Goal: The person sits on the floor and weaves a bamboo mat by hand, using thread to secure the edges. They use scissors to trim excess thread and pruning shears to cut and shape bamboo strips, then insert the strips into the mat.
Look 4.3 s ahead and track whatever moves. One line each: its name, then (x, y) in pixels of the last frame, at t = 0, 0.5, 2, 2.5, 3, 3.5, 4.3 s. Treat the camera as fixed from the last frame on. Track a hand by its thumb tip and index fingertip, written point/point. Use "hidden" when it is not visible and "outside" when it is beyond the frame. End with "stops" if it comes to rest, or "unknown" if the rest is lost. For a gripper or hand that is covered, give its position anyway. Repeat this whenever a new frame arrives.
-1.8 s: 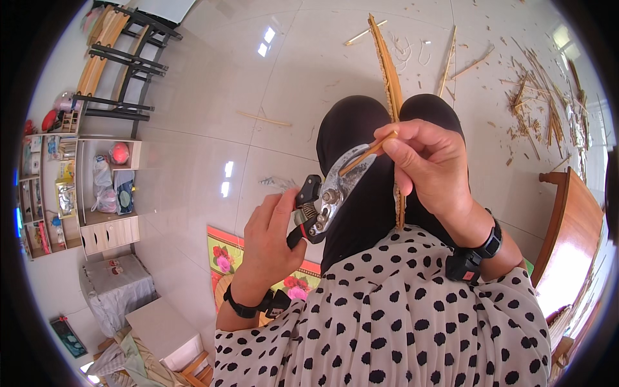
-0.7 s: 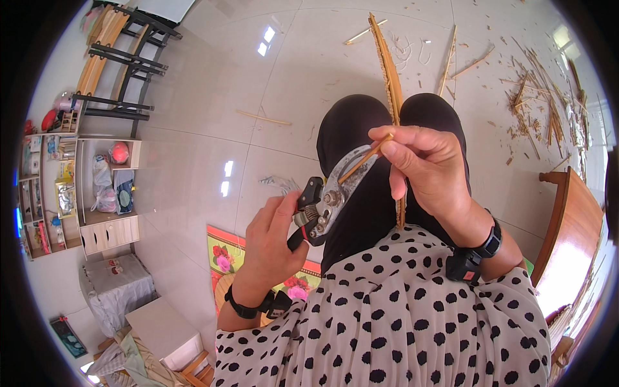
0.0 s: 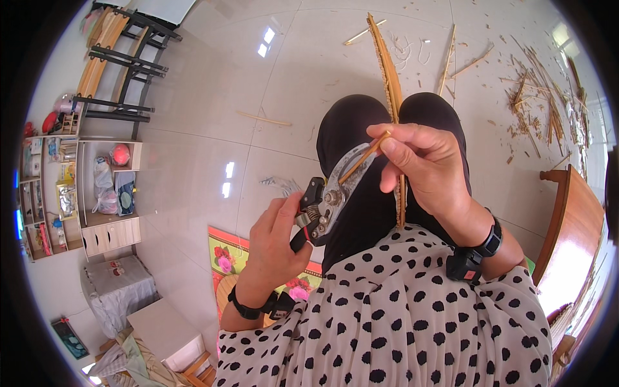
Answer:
pruning shears: (322, 209) (319, 208) (317, 210) (319, 210) (320, 208) (270, 171) (301, 133)
short bamboo strip: (365, 158) (363, 156) (360, 158) (362, 158) (362, 155) (367, 135) (353, 156)
left hand: (303, 237)/(301, 193) (300, 237)/(300, 193) (298, 241)/(296, 195) (302, 241)/(300, 197) (303, 236)/(302, 198) (292, 212)/(274, 178) (334, 183)/(317, 147)
right hand: (385, 141)/(368, 132) (382, 140)/(365, 130) (382, 141)/(366, 134) (382, 142)/(364, 132) (383, 138)/(365, 130) (390, 118)/(374, 116) (350, 164)/(347, 163)

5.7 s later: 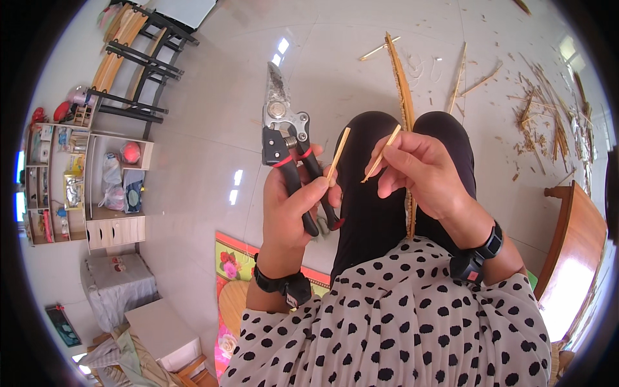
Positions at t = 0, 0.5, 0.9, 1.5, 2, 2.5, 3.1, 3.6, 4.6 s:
pruning shears: (287, 140) (271, 140) (254, 143) (253, 151) (269, 151) (302, 162) (318, 191) (316, 184) (351, 137)
short bamboo strip: (382, 154) (382, 162) (390, 162) (393, 141) (384, 135) (427, 148) (429, 133) (418, 134) (395, 127)
split bamboo sliver: (339, 155) (337, 150) (317, 147) (295, 151) (298, 154) hidden hidden hidden hidden
left hand: (321, 179)/(317, 145) (325, 176)/(299, 141) (307, 172)/(282, 141) (290, 172)/(270, 150) (292, 170)/(280, 156) (313, 176)/(301, 171) (330, 201)/(310, 203) (326, 194)/(314, 196) (345, 164)/(323, 135)
right hand: (386, 145)/(375, 158) (381, 167)/(375, 167) (381, 171)/(380, 162) (387, 155)/(385, 154) (393, 149)/(381, 147) (434, 162)/(423, 155) (435, 145)/(423, 140) (421, 151)/(412, 146) (361, 143)/(368, 121)

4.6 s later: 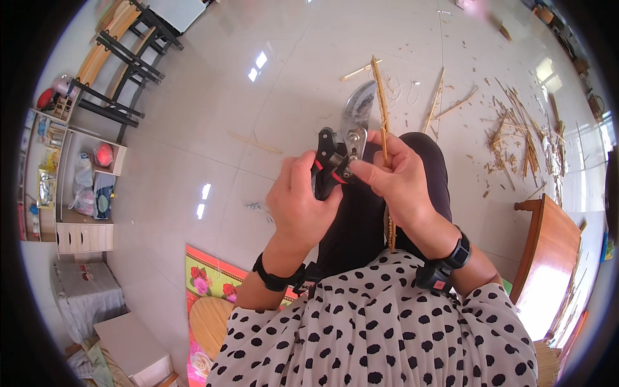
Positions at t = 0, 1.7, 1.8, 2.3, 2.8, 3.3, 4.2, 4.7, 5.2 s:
pruning shears: (340, 155) (340, 154) (340, 154) (422, 145) (564, 230) (541, 271) (512, 230) (475, 242) (474, 239)
short bamboo strip: (384, 147) (392, 158) (390, 163) (424, 160) hidden hidden hidden hidden hidden
left hand: (332, 181)/(314, 151) (332, 186)/(315, 160) (333, 184)/(315, 158) (357, 177)/(335, 126) (279, 132)/(273, 116) (276, 132)/(272, 118) (261, 138)/(257, 127) (258, 155)/(252, 144) (270, 163)/(265, 148)
right hand: (352, 161)/(358, 141) (370, 165)/(365, 160) (368, 171)/(363, 165) (408, 159)/(404, 170) (523, 214)/(520, 218) (522, 273)/(517, 277) (478, 232)/(476, 236) (448, 248)/(446, 251) (463, 233)/(462, 236)

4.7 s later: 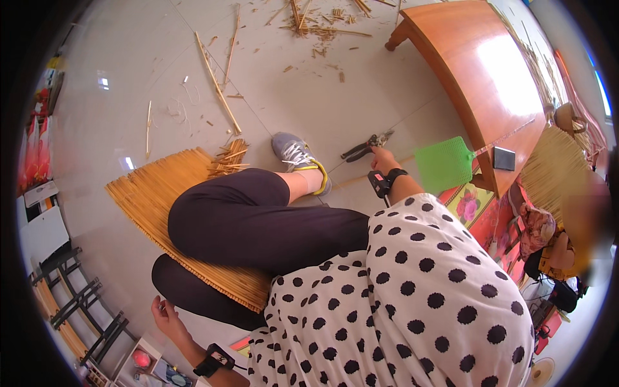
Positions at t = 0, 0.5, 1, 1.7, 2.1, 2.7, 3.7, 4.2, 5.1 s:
pruning shears: (368, 146) (350, 168) (350, 168) (350, 168) (350, 168) (350, 168) hidden hidden hidden
woven bamboo mat: (162, 206) (162, 206) (162, 206) (162, 206) (162, 206) (171, 218) (146, 236) (115, 311) (180, 277)
short bamboo strip: hidden hidden (193, 273) (164, 338) (172, 334) (153, 312) (144, 326) (139, 383) (174, 338)
left hand: (165, 302)/(157, 298) (173, 299)/(162, 294) (187, 315)/(162, 311) (162, 343)/(155, 335) (167, 344)/(159, 338) (146, 316)/(148, 311) (138, 332)/(138, 327) outside/(134, 386) (167, 339)/(172, 336)
right hand: (368, 145)/(370, 150) (363, 125)/(365, 129) (197, 288)/(175, 273) (178, 312)/(146, 296) (184, 317)/(178, 317) (171, 249)/(161, 228) (152, 241)/(143, 230) (115, 308)/(99, 329) (259, 282)/(235, 288)

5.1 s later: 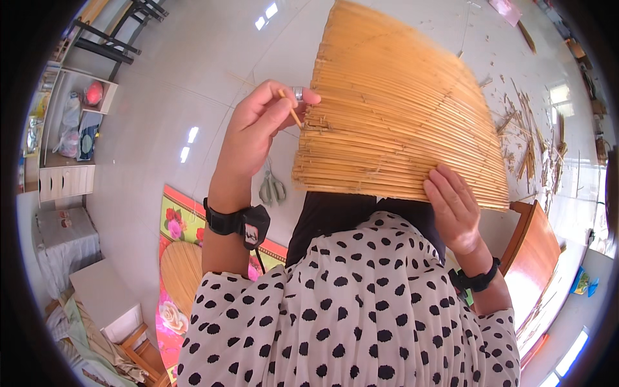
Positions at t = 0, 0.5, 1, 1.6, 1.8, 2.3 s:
woven bamboo mat: (401, 116) (407, 111) (411, 123) (407, 125) (403, 126) (402, 129)
short bamboo strip: (291, 108) hidden hidden (331, 99) (275, 133) (305, 165)
left hand: (284, 96)/(293, 104) (320, 103)/(320, 100) (336, 92)/(329, 89) (325, 100)/(324, 95) (279, 125)/(278, 118) (308, 163)/(295, 155)
right hand: (435, 198)/(430, 180) (418, 196)/(410, 180) (367, 231)/(355, 218) (361, 174)/(349, 170) stops

